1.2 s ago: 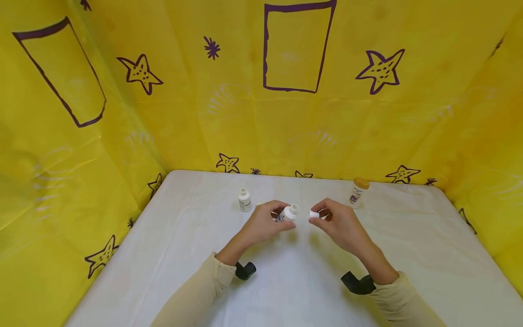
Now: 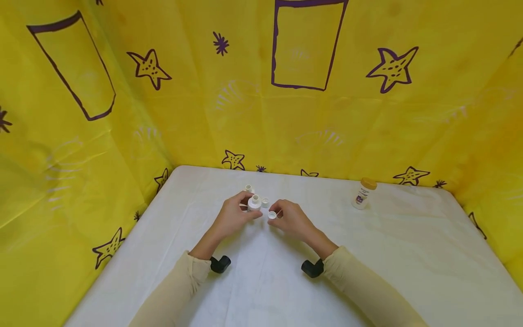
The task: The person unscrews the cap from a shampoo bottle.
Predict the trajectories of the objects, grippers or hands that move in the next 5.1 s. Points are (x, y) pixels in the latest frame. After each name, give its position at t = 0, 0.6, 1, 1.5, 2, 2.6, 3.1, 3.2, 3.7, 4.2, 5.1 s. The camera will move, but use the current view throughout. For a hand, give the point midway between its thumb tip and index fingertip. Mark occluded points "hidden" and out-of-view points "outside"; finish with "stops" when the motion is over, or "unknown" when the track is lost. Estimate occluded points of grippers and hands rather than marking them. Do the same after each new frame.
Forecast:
small white bottle with blue label: (253, 204) (245, 205) (245, 207) (243, 208) (243, 209) stops
small white cap: (272, 215) (262, 214) (259, 215) stops
left hand: (256, 207) (248, 207) (246, 209) (245, 211) (245, 211) (239, 204) (255, 179) (263, 177) (305, 174) (335, 177) (363, 187)
right hand: (267, 219) (257, 220) (253, 221) (254, 223) (254, 224) (271, 212) (297, 199) (303, 195) (339, 184) (359, 179) (368, 182)

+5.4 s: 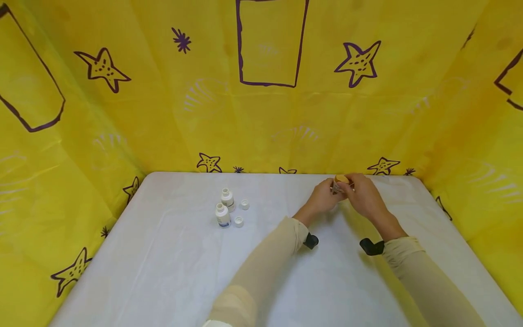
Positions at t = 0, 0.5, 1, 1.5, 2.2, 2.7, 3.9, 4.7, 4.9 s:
larger white shampoo bottle: (337, 189) (335, 191) (325, 191) (310, 193) (290, 198) (283, 208) (281, 222) stops
orange shampoo cap: (342, 179) (339, 181) (329, 182) (315, 184) (296, 189) (289, 196) (285, 210) (288, 208) (290, 208)
left hand: (343, 189) (340, 191) (329, 194) (311, 198) (294, 205) (288, 214) (287, 230) (290, 223) (290, 223)
right hand: (340, 182) (338, 183) (328, 185) (314, 186) (292, 191) (283, 200) (282, 217) (288, 211) (286, 211)

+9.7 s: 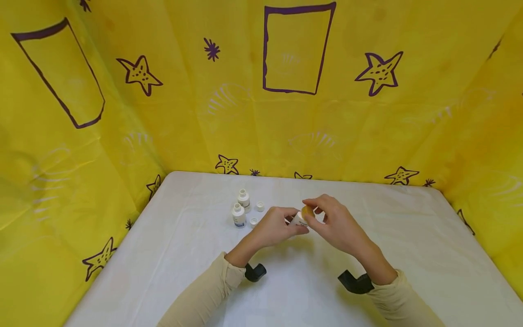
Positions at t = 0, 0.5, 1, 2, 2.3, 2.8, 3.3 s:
larger white shampoo bottle: (299, 221) (299, 221) (302, 225) (295, 195) (295, 180) stops
orange shampoo cap: (308, 213) (309, 211) (310, 217) (319, 194) (317, 186) (315, 183) (313, 192)
left hand: (305, 229) (307, 227) (308, 234) (301, 196) (299, 177) (300, 176) (300, 181)
right hand: (302, 211) (304, 208) (309, 213) (315, 194) (313, 186) (314, 184) (313, 192)

